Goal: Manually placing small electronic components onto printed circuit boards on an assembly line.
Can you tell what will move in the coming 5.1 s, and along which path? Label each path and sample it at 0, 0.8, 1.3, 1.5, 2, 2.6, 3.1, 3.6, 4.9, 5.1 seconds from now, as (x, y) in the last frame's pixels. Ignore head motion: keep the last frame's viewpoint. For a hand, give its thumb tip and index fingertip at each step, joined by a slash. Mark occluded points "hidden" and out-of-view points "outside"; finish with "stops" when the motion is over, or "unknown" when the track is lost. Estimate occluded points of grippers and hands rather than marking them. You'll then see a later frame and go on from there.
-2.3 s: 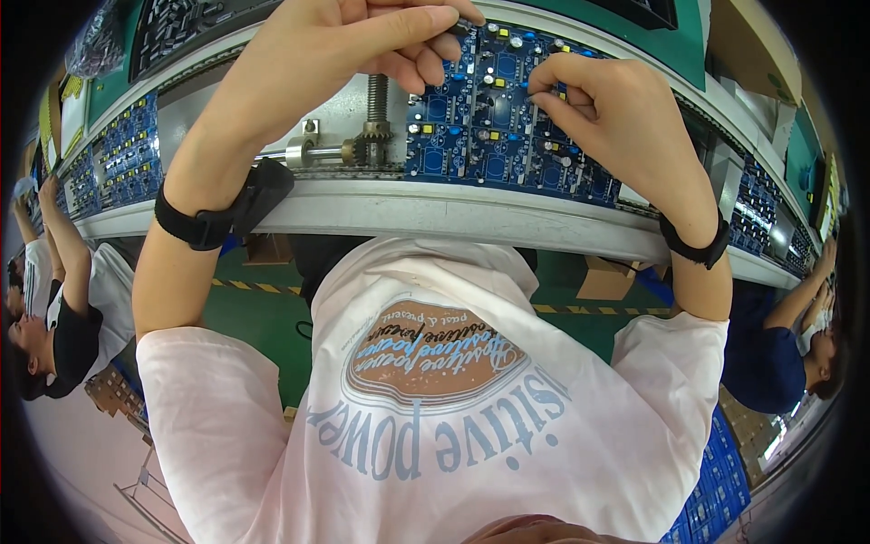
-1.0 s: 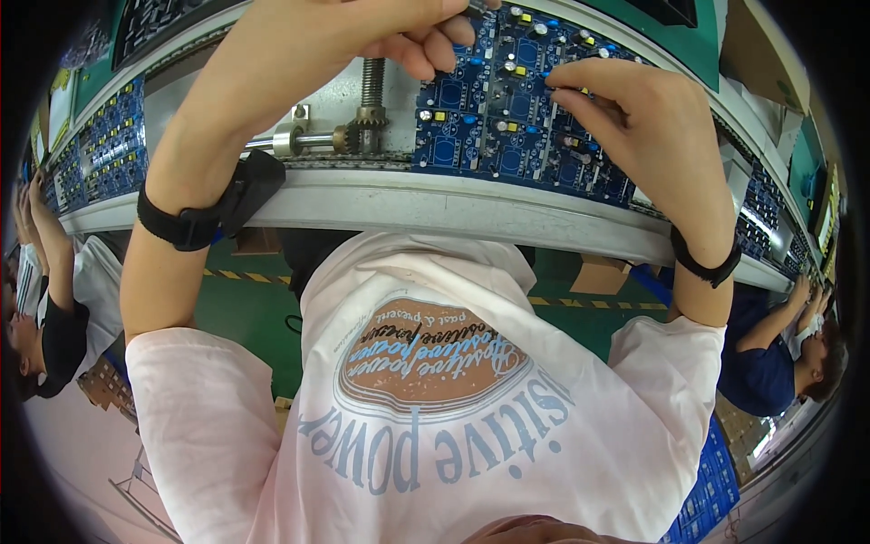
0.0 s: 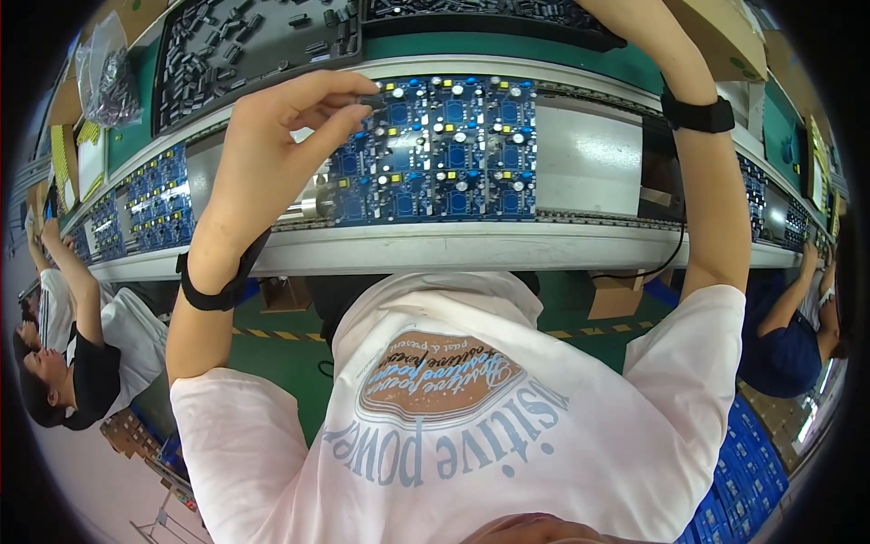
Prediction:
large black capacitor: (371, 101) (407, 140) (415, 137) hidden hidden hidden hidden hidden hidden hidden
small black capacitor: hidden (529, 57) (530, 67) (529, 70) (497, 106) (466, 171) hidden hidden hidden hidden
large black capacitor: hidden hidden hidden hidden hidden hidden hidden (384, 56) (451, 179) hidden
left hand: (356, 118)/(367, 89) (394, 146)/(408, 127) (401, 146)/(415, 122) (411, 147)/(419, 125) (286, 58)/(298, 44) (318, 49)/(318, 39) (322, 30)/(334, 16) (352, 67)/(378, 57) (421, 192)/(442, 173) (419, 196)/(444, 171)
right hand: outside (572, 53)/(564, 44) (537, 58)/(517, 60) (548, 68)/(519, 62) (509, 110)/(496, 96) (479, 171)/(474, 162) (480, 177)/(480, 169) outside (510, 35)/(503, 29) (519, 34)/(510, 27)

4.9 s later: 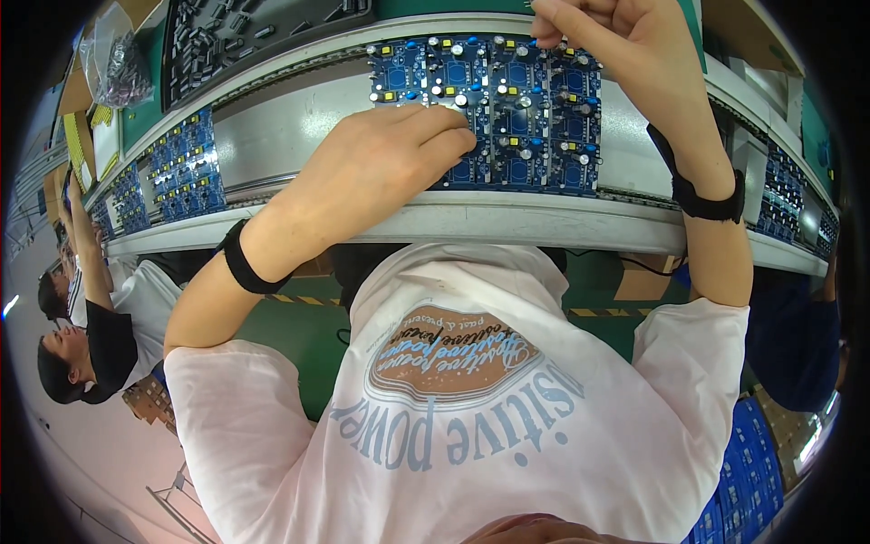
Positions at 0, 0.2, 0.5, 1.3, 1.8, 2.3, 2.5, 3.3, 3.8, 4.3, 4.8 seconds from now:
small black capacitor: (533, 4) (525, 1) (546, 9) (461, 62) (466, 63) hidden hidden hidden hidden hidden hidden
large black capacitor: hidden hidden hidden hidden (389, 31) (392, 51) (408, 52) (432, 65) (432, 64) hidden hidden
small black capacitor: hidden hidden hidden hidden hidden hidden hidden outside (542, 4) (506, 50) (479, 103)
left hand: (438, 162)/(460, 143) (435, 166)/(462, 141) (451, 134)/(463, 112) (332, 11)/outside (367, 37)/(386, 33) (382, 59)/(396, 34) (395, 57)/(400, 33) (422, 71)/(435, 55) (423, 70)/(433, 53) outside (334, 5)/outside
right hand: outside (537, 0)/outside (565, 10)/outside (472, 59)/(468, 46) (475, 60)/(470, 48) outside outside outside outside (520, 51)/(513, 48) (492, 99)/(488, 87)

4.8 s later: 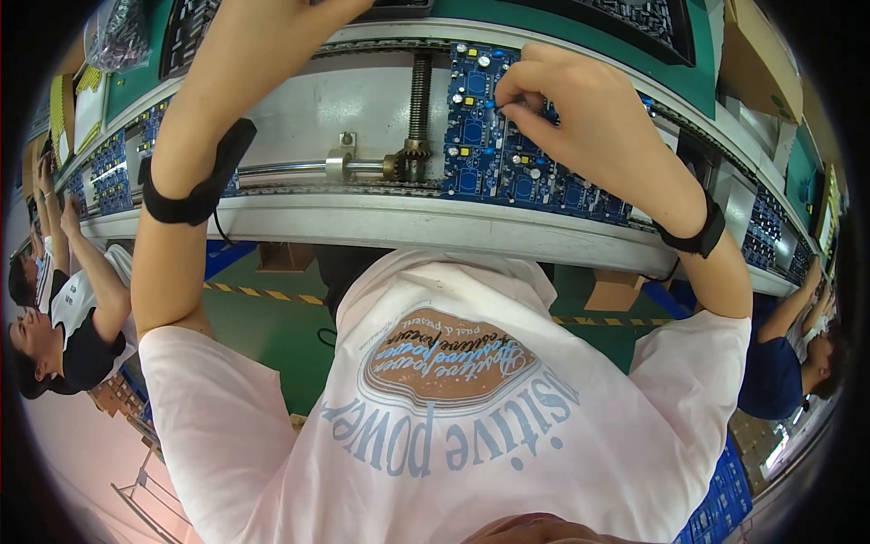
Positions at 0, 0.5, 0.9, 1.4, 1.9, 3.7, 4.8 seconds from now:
large black capacitor: hidden (430, 26) (444, 51) (448, 62) (452, 67) hidden hidden
small black capacitor: hidden hidden hidden hidden hidden (599, 15) (522, 145)
left hand: outside (408, 23)/(428, 23) (423, 54)/(446, 46) (434, 70)/(456, 60) (439, 75)/(457, 64) (456, 115)/(483, 97) outside
right hand: (512, 107)/(510, 94) (517, 108)/(514, 98) (521, 107)/(517, 94) (524, 110)/(521, 98) (530, 107)/(524, 97) (616, 7)/(597, 3) (538, 145)/(531, 133)

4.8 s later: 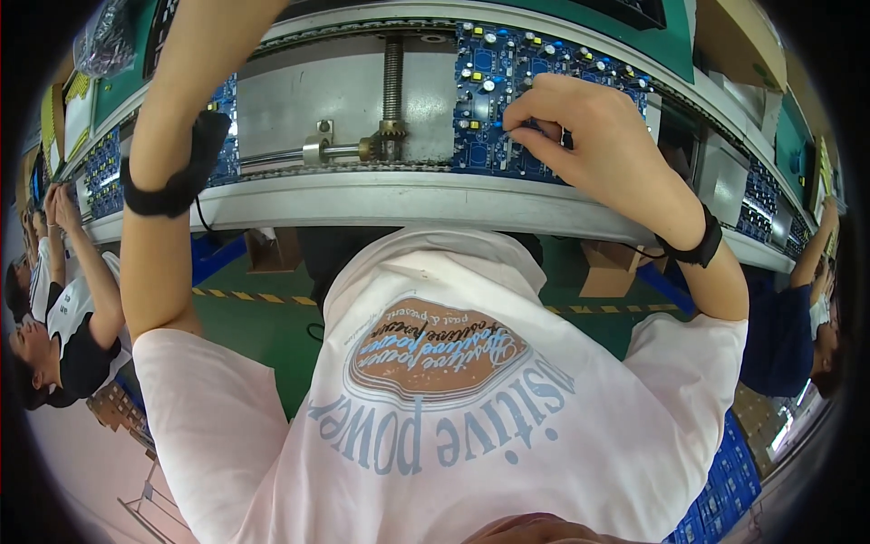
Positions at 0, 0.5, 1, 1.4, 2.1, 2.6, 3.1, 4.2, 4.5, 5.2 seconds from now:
blue circuit board panel: (557, 105) (557, 105) (557, 105) (557, 105) (558, 103) (655, 128) (752, 172) stops
blue circuit board panel: (190, 129) (190, 129) (190, 129) (190, 129) (190, 129) (201, 127) (236, 124) (331, 108) stops
small black capacitor: (507, 131) (510, 135) (514, 122) (536, 117) hidden hidden hidden hidden hidden hidden
large black capacitor: hidden (433, 88) (466, 133) hidden hidden hidden hidden hidden hidden hidden
left hand: outside (422, 91)/(445, 85) (452, 136)/(473, 118) (455, 135)/(476, 120) (461, 153)/(473, 142) (169, 123)/(143, 113) (182, 136)/(156, 121) outside outside outside
right hand: (523, 131)/(516, 119) (523, 136)/(520, 127) (532, 123)/(527, 112) (552, 117)/(547, 102) (495, 77)/(458, 52) (589, 128)/(575, 112) (662, 42)/(656, 14) outside outside (442, 37)/(438, 32)

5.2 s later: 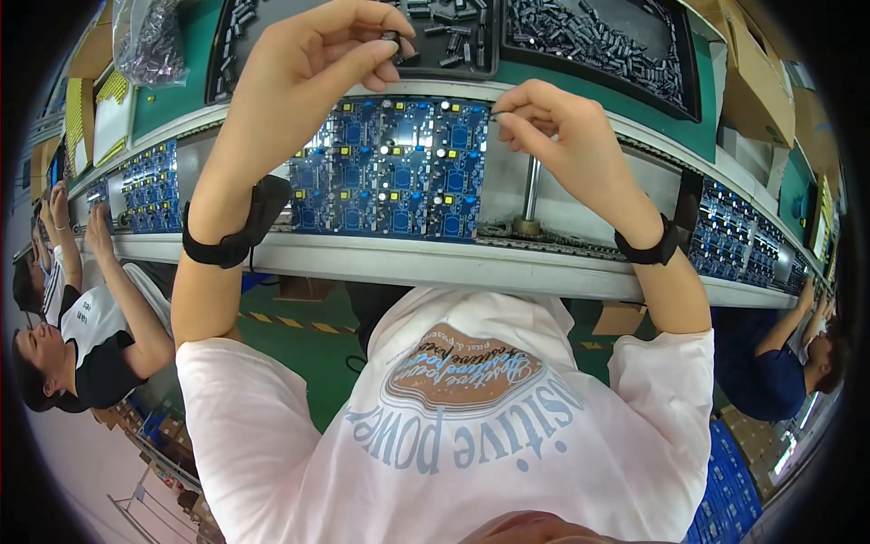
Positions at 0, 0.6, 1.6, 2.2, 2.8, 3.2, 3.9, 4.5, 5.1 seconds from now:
large black capacitor: (393, 45) (418, 88) (461, 125) hidden hidden hidden hidden hidden hidden
small black capacitor: hidden hidden hidden hidden hidden (581, 87) (520, 168) stops
large black capacitor: hidden hidden hidden hidden hidden hidden hidden (478, 110) (473, 131)
left hand: (373, 51)/(398, 29) (402, 91)/(429, 82) (446, 129)/(459, 114) (443, 122)/(469, 105) (440, 121)/(465, 105) (466, 125)/(495, 109) (421, 24)/(421, 6) (464, 109)/(483, 106) (463, 142)/(485, 124)
right hand: (505, 120)/(500, 112) (492, 124)/(491, 110) (563, 36)/(562, 28) (597, 29)/(591, 19) (571, 21)/(567, 4) (593, 93)/(580, 84) (529, 172)/(523, 157) (533, 171)/(527, 158) (530, 177)/(527, 160)

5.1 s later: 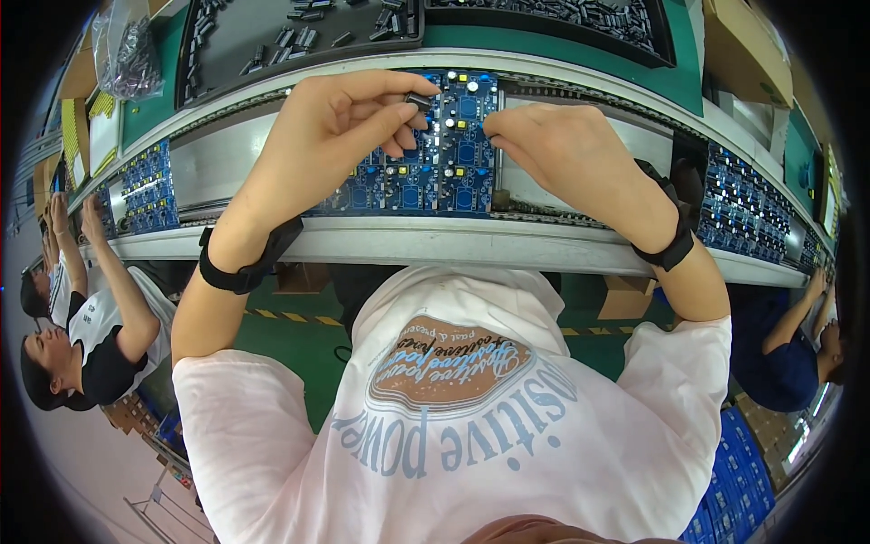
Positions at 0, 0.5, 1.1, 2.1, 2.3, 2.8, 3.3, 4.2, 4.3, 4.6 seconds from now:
large black capacitor: (420, 101) (444, 109) (459, 133) hidden hidden hidden hidden hidden hidden hidden
small black capacitor: hidden hidden (567, 48) (504, 150) (496, 171) (501, 174) (496, 181) hidden hidden hidden
large black capacitor: hidden hidden hidden hidden hidden (416, 96) (420, 122) (471, 182) hidden hidden
small black capacitor: hidden hidden hidden hidden hidden hidden hidden hidden (548, 20) (533, 37)
left hand: (408, 113)/(434, 92) (430, 118)/(439, 94) (438, 139)/(456, 120) (372, 11)/(368, 2) (376, 1)/outside (400, 99)/(427, 90) (405, 133)/(429, 112) (452, 185)/(468, 170) (448, 186)/(470, 168) (438, 189)/(464, 169)
right hand: (498, 147)/(493, 128) outside (574, 48)/(565, 45) (514, 153)/(508, 145) (503, 179)/(498, 167) (504, 184)/(502, 169) (501, 190)/(502, 176) outside (558, 22)/(548, 15) (542, 41)/(525, 35)

